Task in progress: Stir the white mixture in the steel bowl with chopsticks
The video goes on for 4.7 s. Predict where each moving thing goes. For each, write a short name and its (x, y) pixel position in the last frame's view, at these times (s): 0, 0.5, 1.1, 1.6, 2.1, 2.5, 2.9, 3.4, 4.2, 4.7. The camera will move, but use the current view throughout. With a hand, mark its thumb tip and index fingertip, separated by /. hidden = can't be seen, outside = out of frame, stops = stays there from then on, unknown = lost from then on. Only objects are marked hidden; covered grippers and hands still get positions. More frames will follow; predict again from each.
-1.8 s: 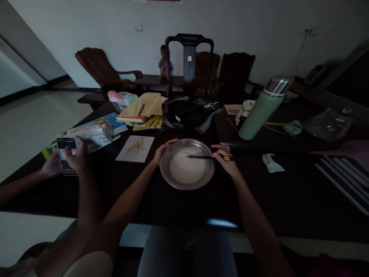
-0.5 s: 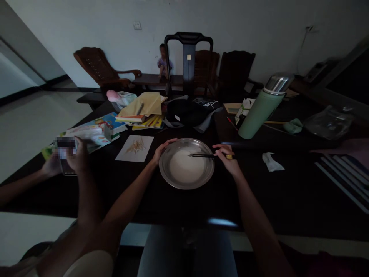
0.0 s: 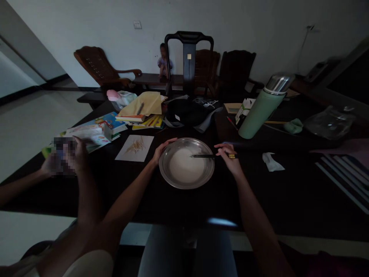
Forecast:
pair of black chopsticks with gold ends: (212, 156) (214, 159) (212, 161) (207, 161) (205, 161) (205, 162) (207, 164) (206, 162) (212, 163) (206, 162)
left hand: (170, 140)/(179, 140) (73, 133)/(106, 132) (67, 135)/(106, 133) (67, 144)/(90, 140) (66, 143)/(89, 136) (67, 139)/(103, 137) (80, 135)/(111, 136) (66, 140)/(92, 129) (64, 141)/(89, 128) (67, 139)/(86, 130)

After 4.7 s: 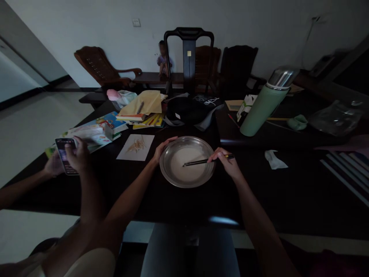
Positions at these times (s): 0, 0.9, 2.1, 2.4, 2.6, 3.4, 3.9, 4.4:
pair of black chopsticks with gold ends: (207, 161) (209, 157) (207, 157) (210, 162) (214, 156) (214, 157) (217, 160) (211, 163)
left hand: (67, 139)/(86, 129) (60, 140)/(93, 128) (64, 137)/(93, 126) (67, 141)/(88, 128) (60, 135)/(99, 127) (74, 134)/(111, 134) (63, 138)/(91, 134) (171, 138)/(176, 136)
right hand: (219, 153)/(215, 160) (220, 153)/(214, 159) (217, 154)/(211, 161) (221, 154)/(215, 162) (223, 151)/(217, 159) (224, 149)/(218, 159) (228, 148)/(222, 159) (223, 151)/(216, 161)

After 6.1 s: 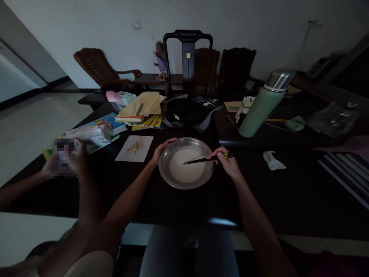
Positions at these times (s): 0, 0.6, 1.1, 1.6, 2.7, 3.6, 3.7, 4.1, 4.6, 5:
pair of black chopsticks with gold ends: (207, 159) (215, 158) (214, 159) (208, 162) (215, 161) (211, 163) (206, 161) (207, 161) (209, 159) (210, 159)
left hand: (123, 139)/(139, 139) (166, 139)/(176, 138) (64, 139)/(78, 134) (64, 142)/(99, 135) (171, 142)/(176, 141) stops
right hand: (219, 152)/(216, 156) (227, 147)/(222, 155) (225, 148)/(221, 156) (219, 152)/(215, 159) (225, 148)/(220, 156) (220, 151)/(215, 160) (215, 155)/(210, 161) stops

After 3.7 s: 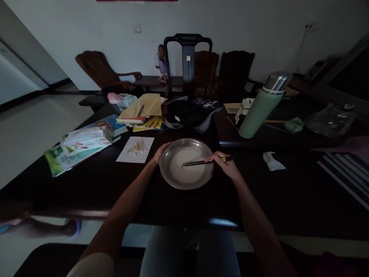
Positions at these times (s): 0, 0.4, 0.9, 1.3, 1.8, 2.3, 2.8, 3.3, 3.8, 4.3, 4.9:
pair of black chopsticks with gold ends: (206, 162) (207, 162) (210, 159) (210, 159) (213, 165) (207, 165) (209, 158) (215, 161) (210, 163) (207, 159) (214, 163)
right hand: (215, 156)/(211, 161) (215, 155)/(211, 161) (217, 154)/(213, 160) (217, 154)/(213, 160) (220, 153)/(215, 162) (217, 156)/(212, 163) (217, 154)/(213, 161) (224, 150)/(219, 159) (219, 153)/(214, 161) (216, 155)/(212, 161) (222, 151)/(217, 161)

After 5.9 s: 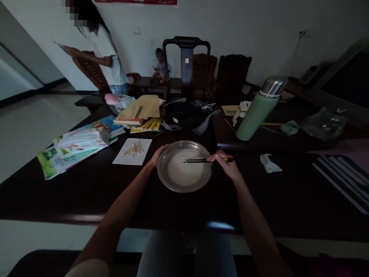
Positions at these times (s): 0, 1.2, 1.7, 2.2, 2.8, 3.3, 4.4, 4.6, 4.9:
pair of black chopsticks with gold ends: (208, 160) (213, 162) (208, 165) (206, 159) (210, 165) (205, 162) (211, 164) (203, 162) (206, 167)

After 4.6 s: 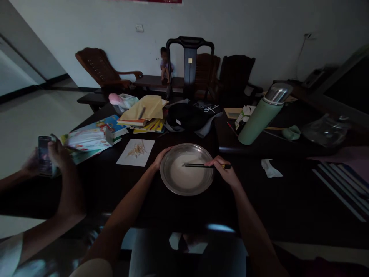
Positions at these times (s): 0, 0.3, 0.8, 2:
pair of black chopsticks with gold ends: (206, 165) (209, 171) (206, 171) (216, 166)
right hand: (215, 162)/(209, 167) (218, 161)/(213, 170) (216, 162)/(212, 171) (223, 158)/(219, 167)

